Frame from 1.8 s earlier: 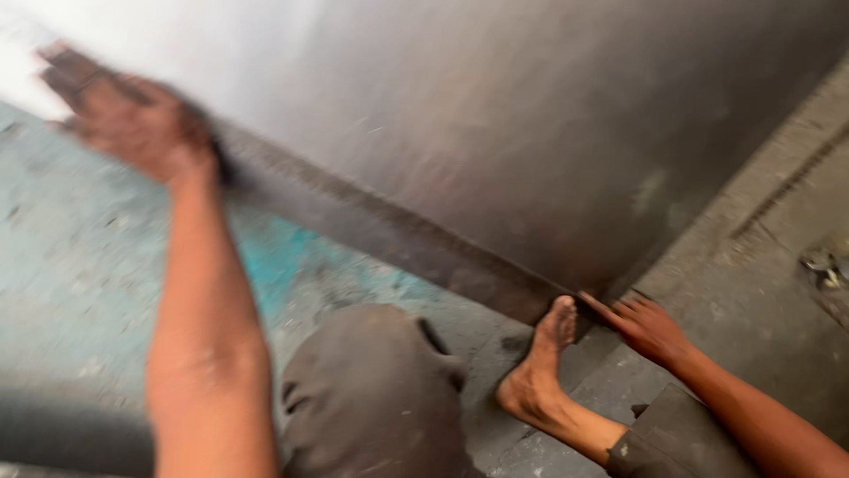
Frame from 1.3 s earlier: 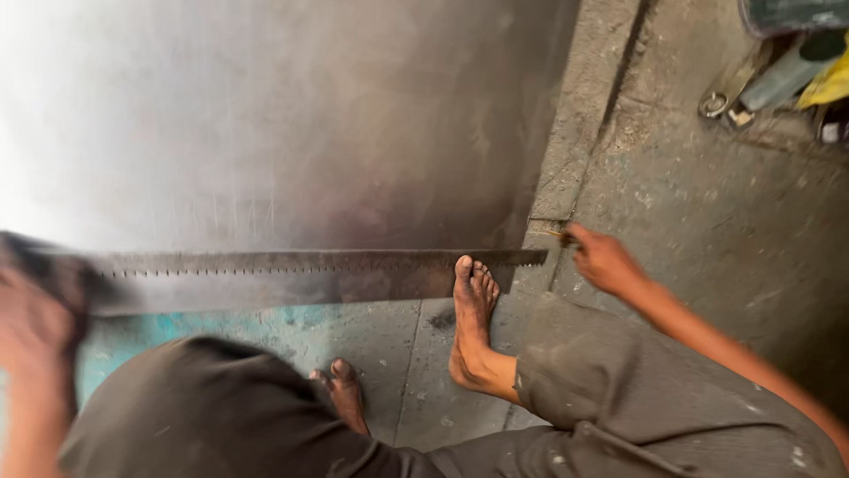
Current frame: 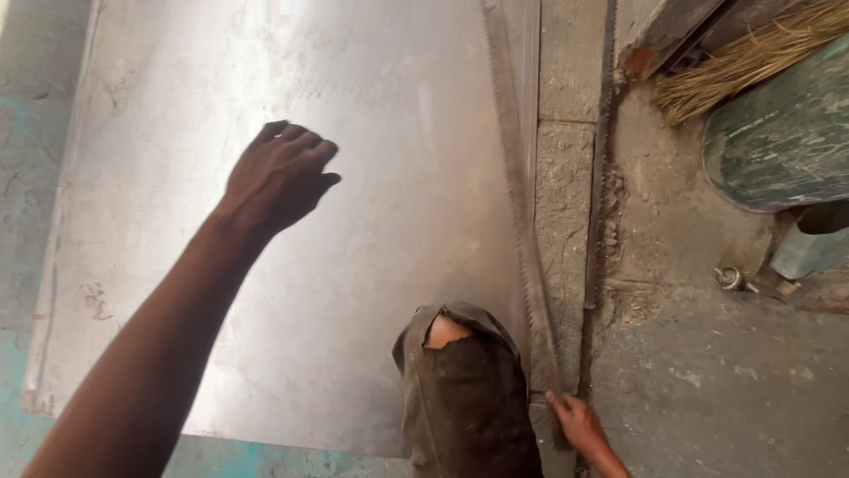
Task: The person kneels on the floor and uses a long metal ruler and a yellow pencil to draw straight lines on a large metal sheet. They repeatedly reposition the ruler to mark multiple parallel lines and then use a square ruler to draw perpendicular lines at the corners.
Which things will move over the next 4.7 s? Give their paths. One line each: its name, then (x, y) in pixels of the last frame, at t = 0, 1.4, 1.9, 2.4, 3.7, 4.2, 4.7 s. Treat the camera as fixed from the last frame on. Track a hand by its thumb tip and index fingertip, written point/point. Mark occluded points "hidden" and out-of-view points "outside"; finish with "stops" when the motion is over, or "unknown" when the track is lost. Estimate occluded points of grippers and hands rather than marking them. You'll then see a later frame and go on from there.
long serrated metal ruler blade: (513, 179) hidden outside hidden hidden hidden hidden
left hand: (333, 177)/(325, 154) (283, 228)/(246, 239) unknown
right hand: (546, 387)/(564, 396) outside outside outside outside outside outside

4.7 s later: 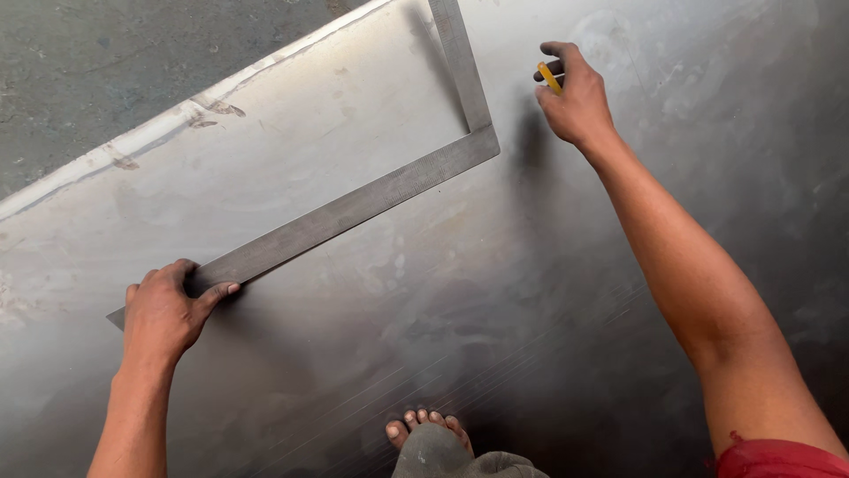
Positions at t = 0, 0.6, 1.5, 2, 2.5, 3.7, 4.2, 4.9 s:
L-shaped steel square ruler: (352, 208) (359, 215) (352, 217) (334, 228) (315, 244) (338, 221) (348, 218) (1, 424)
small yellow marking tool: (549, 78) (565, 192) (483, 178) (458, 200) (433, 222) (141, 368) (179, 314) (228, 245)
left hand: (240, 287)/(196, 275) (240, 296)/(197, 279) (247, 299)/(197, 297) (221, 310)/(185, 285) (199, 339)/(164, 316) (231, 275)/(221, 273) (239, 274)/(224, 269) outside
right hand: (544, 84)/(547, 50) (561, 195)/(568, 180) (484, 184)/(483, 178) (485, 227)/(487, 225) (440, 221)/(438, 221) (140, 372)/(133, 364) (176, 378)/(185, 372) (217, 277)/(219, 232)

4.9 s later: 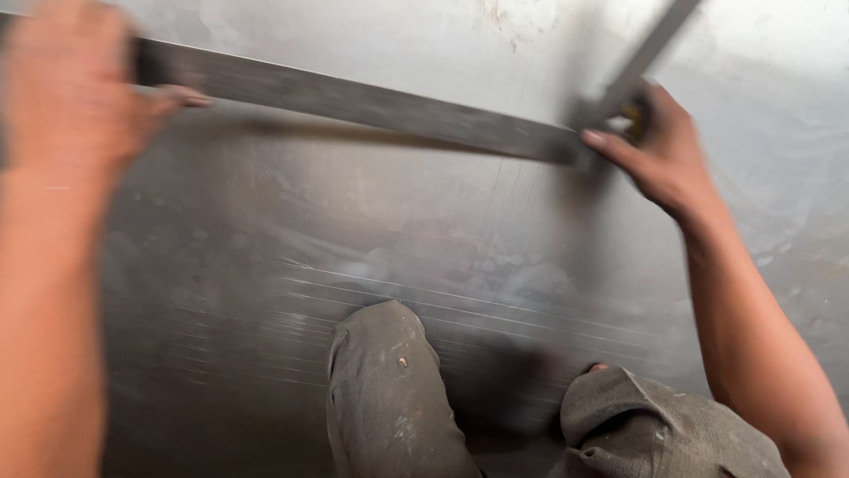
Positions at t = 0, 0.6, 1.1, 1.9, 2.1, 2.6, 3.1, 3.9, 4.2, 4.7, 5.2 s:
L-shaped steel square ruler: (338, 100) (288, 79) (297, 73) (300, 76) (285, 72) (444, 220) (760, 259) (730, 293) (756, 254) (767, 213) outside
small yellow marking tool: (637, 119) (535, 56) (544, 56) (534, 56) (526, 53) hidden hidden hidden hidden hidden hidden
left hand: (205, 105)/(139, 69) (210, 88)/(130, 24) (203, 88)/(128, 62) (203, 95)/(131, 39) (206, 93)/(128, 22) (360, 226)/(329, 195) (690, 272)/(673, 234) (692, 292)/(669, 271) (725, 263)/(687, 241) (758, 200)/(713, 192) outside/(818, 247)
right hand: (598, 137)/(626, 96) (492, 100)/(534, 46) (501, 99)/(544, 43) (496, 95)/(537, 45) (485, 88)/(524, 35) (703, 252)/(718, 243) outside outside outside outside outside

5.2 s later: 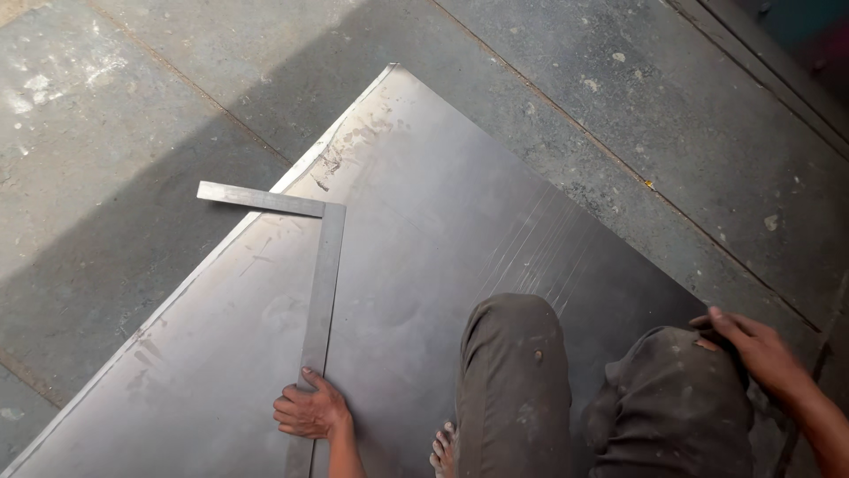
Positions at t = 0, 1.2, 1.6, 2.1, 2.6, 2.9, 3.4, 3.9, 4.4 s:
L-shaped steel square ruler: (321, 312) (331, 274) (324, 170) (322, 165) (325, 166) (327, 166) (327, 165) (339, 199) (341, 200)
small yellow marking tool: hidden (474, 90) (426, 56) (432, 64) (415, 86) (404, 89) (397, 95) (420, 82) (438, 83)
left hand: (306, 374)/(300, 399) (334, 299)/(306, 319) (333, 181)/(301, 191) (326, 176)/(293, 179) (331, 179)/(296, 180) (331, 182)/(295, 182) (330, 180)/(294, 180) (330, 197)/(309, 218) (330, 198)/(309, 223)
right hand: (704, 311)/(695, 326) (478, 88)/(469, 88) (422, 61)/(415, 57) (428, 70)/(422, 62) (415, 92)/(410, 84) (406, 96)/(401, 88) (407, 94)/(408, 94) (427, 85)/(420, 80) (444, 79)/(443, 76)

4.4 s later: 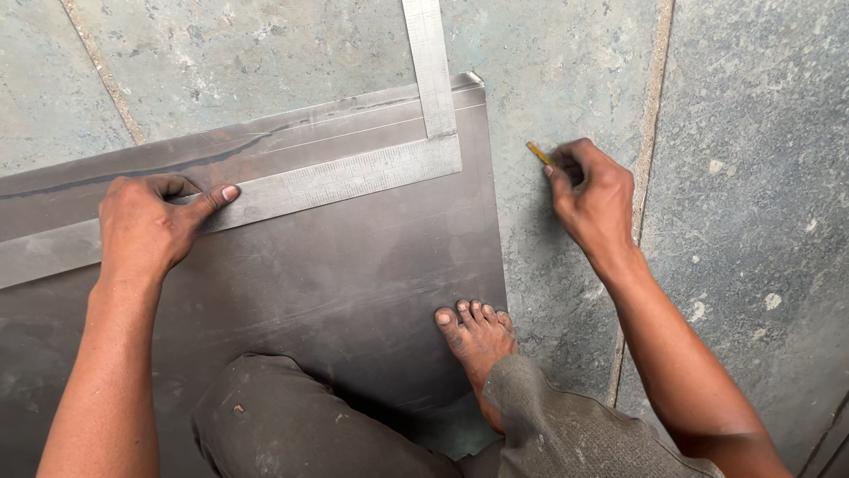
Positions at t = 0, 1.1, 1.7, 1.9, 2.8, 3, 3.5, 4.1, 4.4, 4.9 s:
L-shaped steel square ruler: (265, 197) (252, 178) (309, 304) (325, 370) (312, 334) stops
small yellow marking tool: (540, 155) (463, 146) (671, 352) (696, 381) (444, 438) (444, 437) (501, 406) (496, 367) (493, 355) (491, 357)
left hand: (238, 199)/(191, 200) (231, 174)/(185, 171) (292, 321)/(253, 316) (322, 371)/(289, 355) (311, 343)/(270, 312) (312, 333)/(266, 312) (319, 338)/(265, 323) stops
right hand: (552, 161)/(556, 154) (470, 160)/(465, 127) (670, 356)/(675, 349) (692, 389)/(695, 382) (449, 446)/(452, 439) (448, 445)/(450, 439) (500, 418)/(502, 402) (489, 380)/(510, 357) (482, 373)/(500, 350) (483, 376)/(499, 351)

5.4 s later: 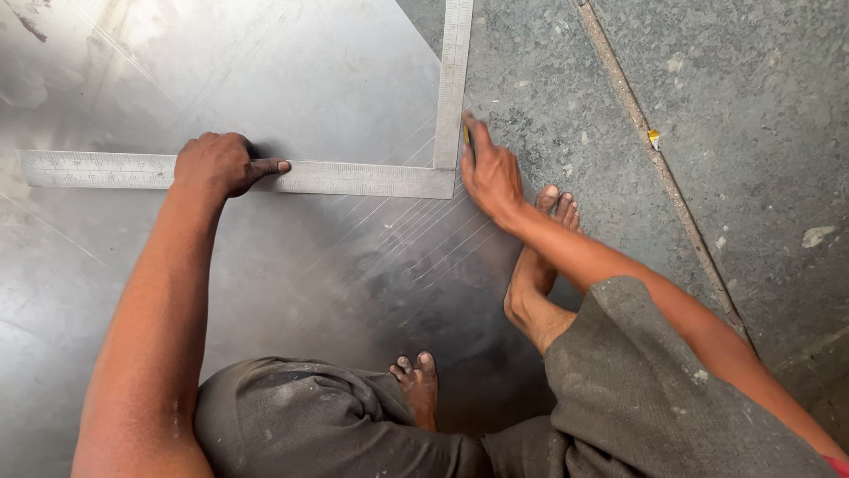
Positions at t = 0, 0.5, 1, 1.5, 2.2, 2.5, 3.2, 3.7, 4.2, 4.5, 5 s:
L-shaped steel square ruler: (285, 177) (272, 175) (274, 175) (265, 173) (263, 167) (263, 172) (442, 351) (523, 298) stops
small yellow marking tool: (467, 135) (483, 150) (477, 117) (454, 108) (500, 94) (536, 37) (508, 38) (541, 123) (572, 202) (574, 199) (495, 160)
left hand: (291, 170)/(240, 180) (273, 170)/(228, 172) (282, 170)/(224, 180) (278, 167)/(223, 182) (278, 162)/(221, 173) (271, 161)/(223, 177) (435, 348)/(423, 366) (511, 313)/(507, 329) stops
right hand: (468, 157)/(471, 121) (485, 167)/(488, 141) (477, 137)/(486, 104) (452, 130)/(460, 90) (503, 127)/(505, 89) (545, 47)/(544, 43) (518, 52)/(519, 34) (562, 137)/(548, 133) (587, 199)/(579, 190) (585, 196)/(575, 191) (516, 159)/(487, 155)

